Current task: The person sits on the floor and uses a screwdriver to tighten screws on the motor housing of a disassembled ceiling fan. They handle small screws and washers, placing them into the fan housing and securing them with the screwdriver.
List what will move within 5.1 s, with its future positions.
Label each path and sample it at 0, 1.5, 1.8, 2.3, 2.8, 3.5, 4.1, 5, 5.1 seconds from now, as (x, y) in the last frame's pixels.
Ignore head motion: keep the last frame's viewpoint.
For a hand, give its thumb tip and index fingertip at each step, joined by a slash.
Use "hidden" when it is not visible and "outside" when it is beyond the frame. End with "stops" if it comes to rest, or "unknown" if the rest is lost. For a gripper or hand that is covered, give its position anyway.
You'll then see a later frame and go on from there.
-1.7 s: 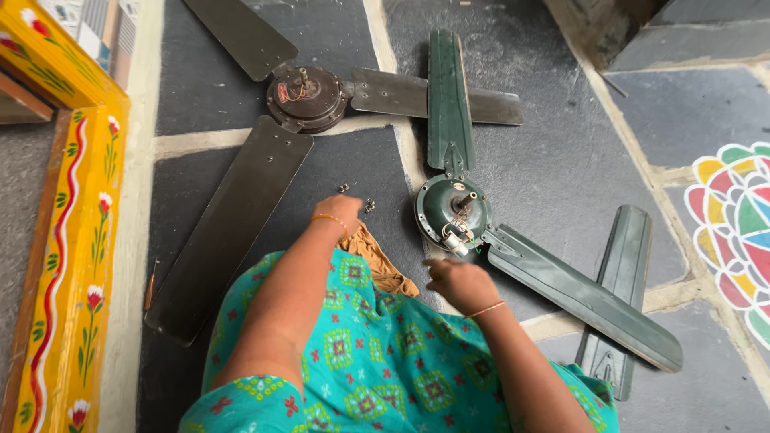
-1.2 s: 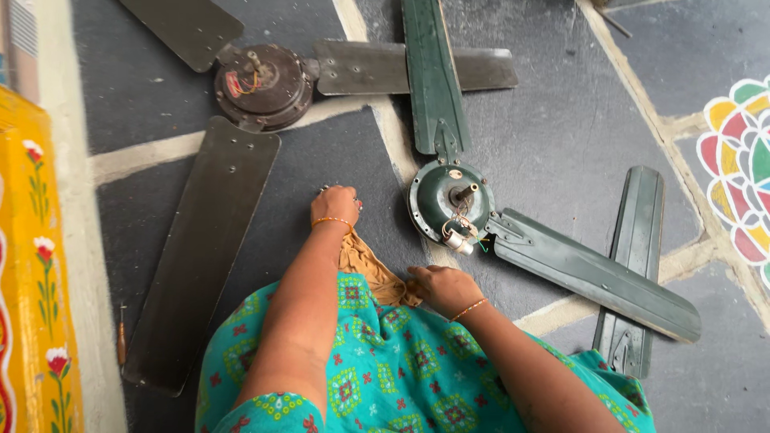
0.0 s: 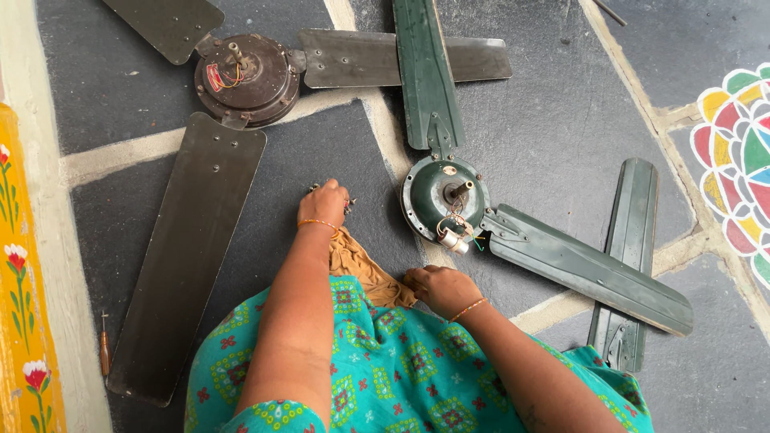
left hand: (340, 198)/(345, 198) (348, 212)/(338, 201) stops

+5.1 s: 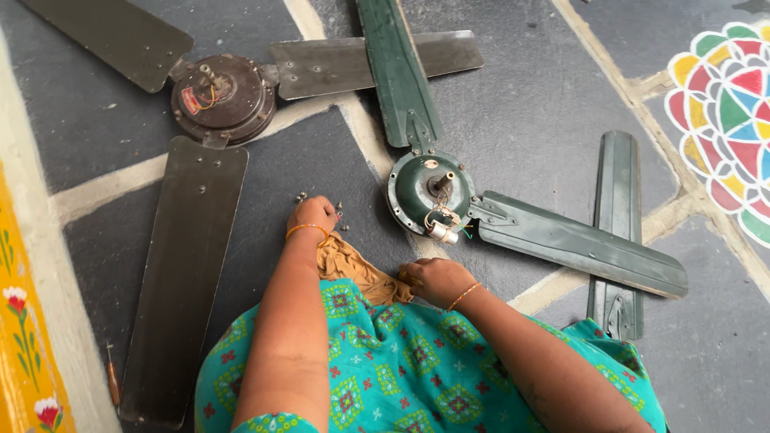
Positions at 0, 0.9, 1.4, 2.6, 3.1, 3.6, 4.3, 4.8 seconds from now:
small metal screw: hidden hidden (421, 261) (434, 257) stops
left hand: (336, 215)/(332, 214) (416, 275)/(416, 274) (410, 255)/(412, 255) (426, 262)/(422, 250) stops
right hand: (413, 290)/(402, 267) (448, 304)/(444, 280) (413, 288)/(426, 275) (442, 270)/(444, 260) stops

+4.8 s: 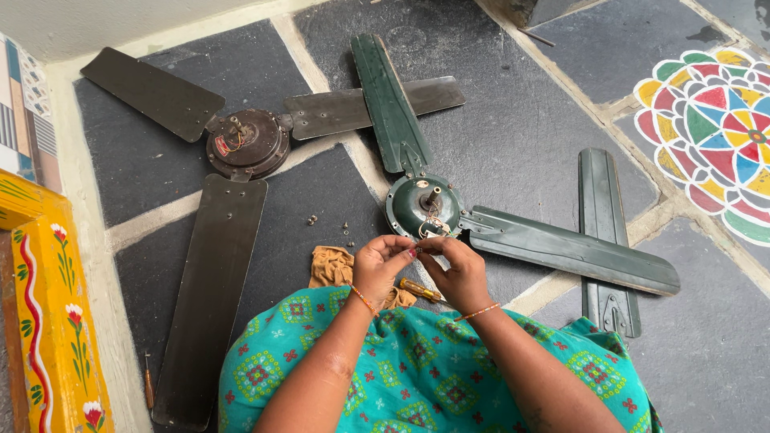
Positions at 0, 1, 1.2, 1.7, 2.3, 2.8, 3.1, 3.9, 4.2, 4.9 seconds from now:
green ceiling fan: (423, 208) (423, 208) (423, 208) (423, 208) (423, 208) (423, 208) (423, 208) (440, 223) (430, 218) (440, 221)
small metal screw: (416, 247) (409, 245) (406, 247) (403, 245) (404, 243) (435, 225) (544, 228) (608, 221) (614, 218) (610, 214)
left hand: (411, 252)/(409, 244) (404, 250)/(405, 241) (397, 249)/(404, 245) (395, 247)/(399, 244) (398, 246)/(402, 242) (398, 245)/(404, 240) (408, 257)/(408, 247) (467, 269)/(435, 235) (444, 258)/(427, 235) (417, 217)/(432, 198)
right hand: (419, 256)/(422, 246) (413, 255)/(415, 247) (408, 255)/(413, 247) (407, 256)/(409, 244) (409, 254)/(410, 244) (440, 232)/(443, 226) (553, 232)/(555, 225) (615, 229)/(609, 223) (620, 224)/(617, 217) (617, 221)/(612, 216)

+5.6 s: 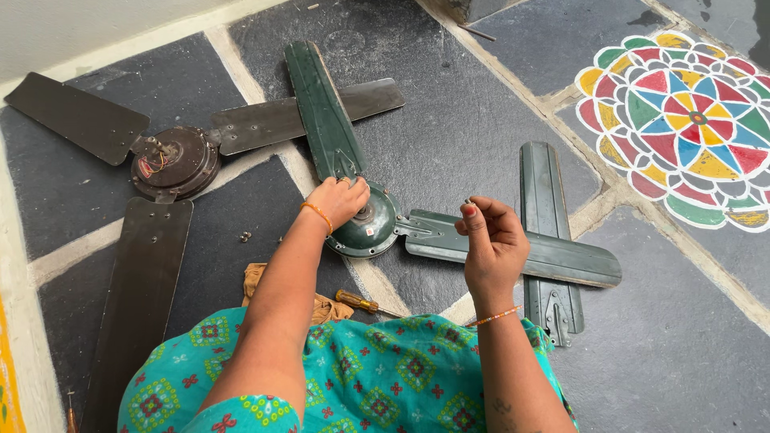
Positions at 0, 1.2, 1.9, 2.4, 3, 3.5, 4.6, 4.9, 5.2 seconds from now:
small metal screw: (467, 201) (448, 206) (404, 224) (397, 226) (398, 230) hidden (396, 235) stops
left hand: (351, 202)/(365, 187) (328, 262)/(340, 230) (366, 275)/(337, 241) (368, 278)/(337, 242) (359, 276)/(335, 239) stops
right hand: (471, 208)/(472, 202) (448, 212)/(452, 206) (406, 229)/(408, 220) (401, 230)/(400, 223) (400, 237)/(400, 230) (394, 289)/(389, 283) (401, 239)/(400, 231) stops

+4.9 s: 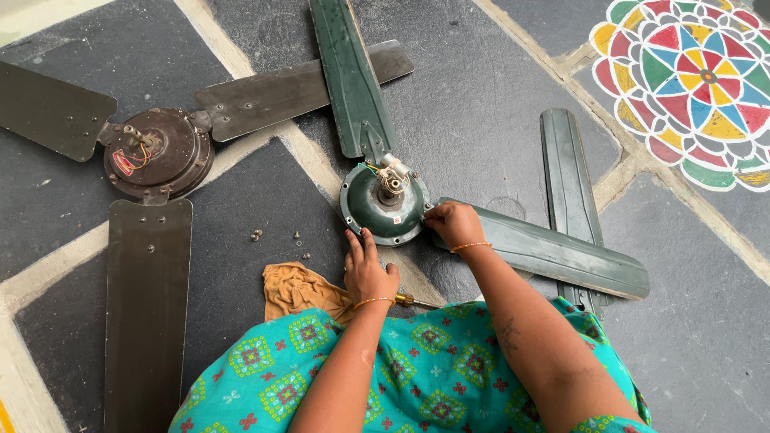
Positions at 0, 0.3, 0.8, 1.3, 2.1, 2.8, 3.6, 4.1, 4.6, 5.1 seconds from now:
yellow-handled screwdriver: (407, 300) (407, 300) (407, 300) (407, 300) (407, 300) (404, 297) (476, 334) (540, 316) (538, 324) (543, 323)
left hand: (390, 265)/(364, 227) (391, 264)/(365, 228) (391, 265)/(366, 227) (391, 265)/(365, 228) (388, 265)/(365, 227) (383, 268)/(352, 244) (403, 352)/(372, 321) (365, 329)/(333, 306) (371, 329)/(333, 305) (437, 356)/(402, 320)
right hand: (428, 222)/(426, 215) (428, 222)/(426, 217) (426, 221)/(425, 217) (424, 223)/(425, 216) (420, 224)/(428, 216) (416, 300)/(424, 289) (451, 315)/(466, 293) (498, 291)/(527, 262) (509, 296)/(528, 263) (517, 306)/(526, 279)

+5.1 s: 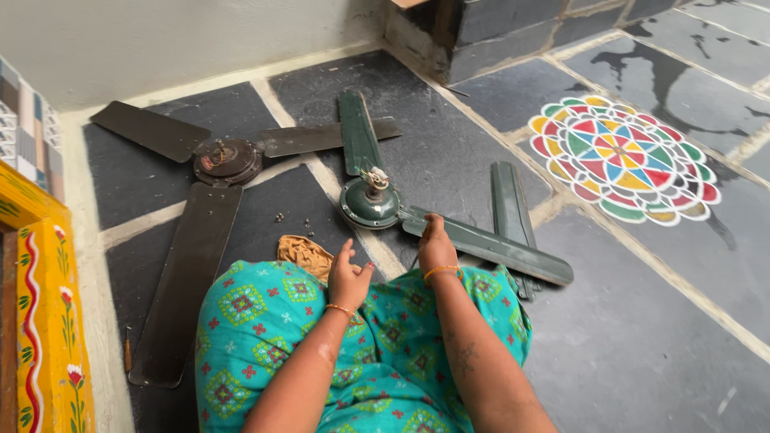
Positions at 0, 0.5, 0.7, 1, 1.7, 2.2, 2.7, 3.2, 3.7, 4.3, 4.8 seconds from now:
yellow-handled screwdriver: (427, 223) (442, 234) (445, 225) (476, 226) (458, 217) (441, 176) (399, 140) (403, 151) (400, 153) stops
left hand: (371, 264)/(350, 238) (396, 271)/(373, 236) (407, 248)/(381, 207) (362, 143)/(350, 98) (354, 181)/(351, 157) (345, 194)/(341, 171) (341, 221)/(344, 189) (336, 230)/(338, 197) stops
right hand: (426, 235)/(429, 215) (444, 226)/(468, 215) (448, 218)/(473, 208) (484, 220)/(505, 219) (475, 216)/(495, 217) (461, 176)/(483, 170) (414, 140)/(424, 125) (413, 152)/(425, 138) (407, 155)/(417, 139) (406, 157)/(413, 139) (403, 161)/(407, 141)

